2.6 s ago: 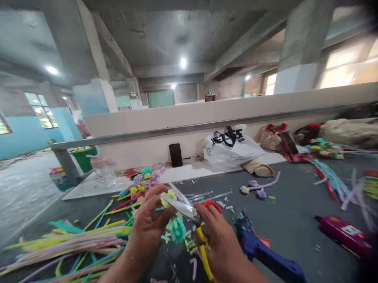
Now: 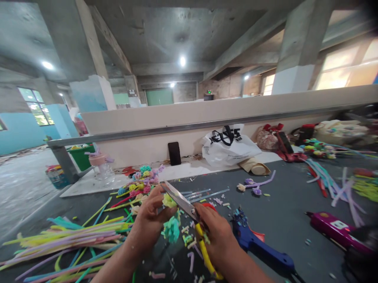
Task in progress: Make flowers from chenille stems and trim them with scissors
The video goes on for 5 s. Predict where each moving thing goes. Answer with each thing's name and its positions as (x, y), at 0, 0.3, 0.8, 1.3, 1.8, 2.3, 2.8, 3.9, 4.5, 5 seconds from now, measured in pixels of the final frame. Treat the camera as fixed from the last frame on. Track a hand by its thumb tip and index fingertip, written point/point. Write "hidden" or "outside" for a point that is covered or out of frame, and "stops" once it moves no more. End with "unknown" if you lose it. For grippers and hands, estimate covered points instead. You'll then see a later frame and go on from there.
scissors with red and yellow handles: (197, 217) (200, 216) (195, 214) (194, 214) (193, 216) (193, 218) (196, 221) (205, 208) (212, 203) (198, 215)
yellow and mint chenille flower sprig: (171, 218) (166, 212) (164, 216) (164, 218) (162, 218) (162, 218) (163, 217) (185, 240) (188, 228) (179, 221)
left hand: (176, 207)/(181, 200) (172, 205)/(177, 200) (173, 210)/(179, 206) (171, 211)/(177, 208) (169, 211)/(176, 211) (169, 213)/(174, 217) (167, 211)/(169, 212) (185, 230)/(184, 236) (187, 219)/(186, 226) unknown
right hand: (197, 230)/(190, 212) (199, 224)/(191, 204) (198, 230)/(188, 205) (200, 229)/(188, 205) (200, 231)/(189, 209) (197, 234)/(187, 213) (193, 228)/(185, 215) (195, 227)/(193, 197) (197, 221)/(200, 193) (198, 221)/(191, 201)

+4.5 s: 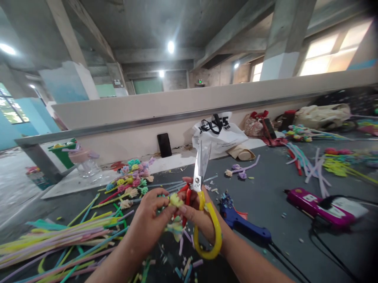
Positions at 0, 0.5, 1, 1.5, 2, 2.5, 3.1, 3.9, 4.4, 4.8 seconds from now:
scissors with red and yellow handles: (198, 189) (186, 202) (182, 200) (181, 202) (180, 203) (186, 202) (177, 209) (179, 208) (186, 201) (187, 200)
yellow and mint chenille flower sprig: (175, 215) (165, 210) (156, 205) (158, 205) (159, 204) (156, 197) (154, 194) (156, 194) (147, 196) (151, 191)
right hand: (182, 207)/(187, 181) (186, 208)/(178, 189) (190, 211)/(178, 192) (188, 214)/(177, 193) (188, 216)/(175, 196) (186, 213)/(177, 195) (180, 222)/(172, 201) (183, 218)/(174, 203) (186, 211)/(178, 195) (188, 209)/(181, 194)

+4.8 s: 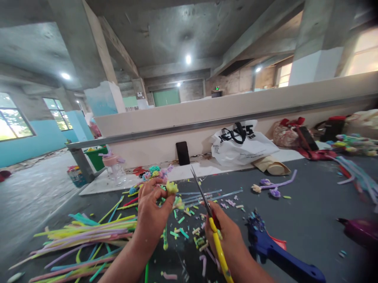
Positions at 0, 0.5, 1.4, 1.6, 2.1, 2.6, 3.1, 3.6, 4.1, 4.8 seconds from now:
yellow and mint chenille flower sprig: (174, 201) (171, 204) (164, 202) (164, 202) (170, 207) (177, 212) (183, 215) (186, 217) stops
left hand: (170, 194)/(168, 200) (169, 190)/(172, 191) (164, 189)/(164, 187) (165, 191)/(166, 188) (172, 193)/(175, 191) (180, 203)/(173, 203) (182, 201)/(174, 208) (184, 202)/(174, 211) stops

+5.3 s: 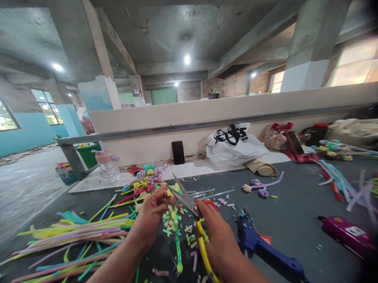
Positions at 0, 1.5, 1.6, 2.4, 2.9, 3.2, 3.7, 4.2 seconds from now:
left hand: (176, 200)/(176, 201) (181, 203)/(182, 199) (180, 202)/(180, 200) (181, 204)/(183, 194) (182, 206)/(183, 193) (181, 206)/(183, 196) (174, 203)/(177, 205) (176, 205)/(175, 212)
right hand: (197, 227)/(191, 204) (200, 231)/(192, 211) (200, 230)/(192, 213) (201, 229)/(192, 206) (200, 227)/(193, 205) (200, 228)/(194, 209) (203, 226)/(194, 201) (201, 230)/(192, 203)

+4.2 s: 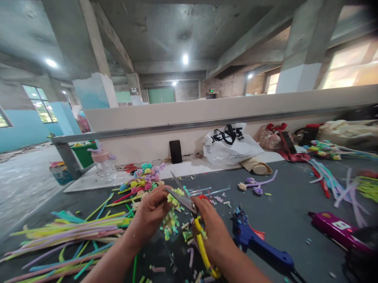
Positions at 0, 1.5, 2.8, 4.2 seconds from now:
right hand: (197, 227)/(189, 200) (201, 218)/(194, 197) (195, 231)/(186, 204) (194, 228)/(186, 205)

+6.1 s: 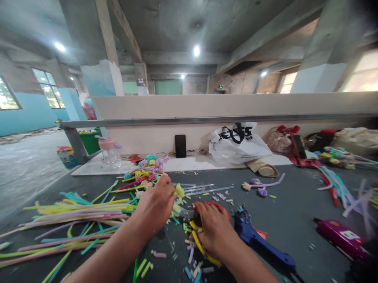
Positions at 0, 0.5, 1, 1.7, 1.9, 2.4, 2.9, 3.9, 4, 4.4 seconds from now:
scissors with red and yellow handles: (193, 216) (187, 220) stops
yellow and mint chenille flower sprig: (177, 200) (172, 203) (183, 203) (181, 203) (180, 203) (192, 196) (177, 195) (175, 197) stops
left hand: (173, 195)/(175, 198) (176, 191)/(176, 194) (181, 192)/(182, 188) (170, 186)/(172, 186) (169, 185)/(170, 187) (176, 191)/(176, 205) (181, 192)/(189, 196) (181, 194)/(181, 200) (182, 195)/(182, 202) (182, 195)/(182, 195)
right hand: (199, 232)/(195, 208) (196, 217)/(187, 208) (186, 214)/(179, 216) (185, 212)/(184, 219) (185, 212)/(186, 222) (192, 204)/(191, 207) (179, 202)/(177, 216) (182, 195)/(182, 193) stops

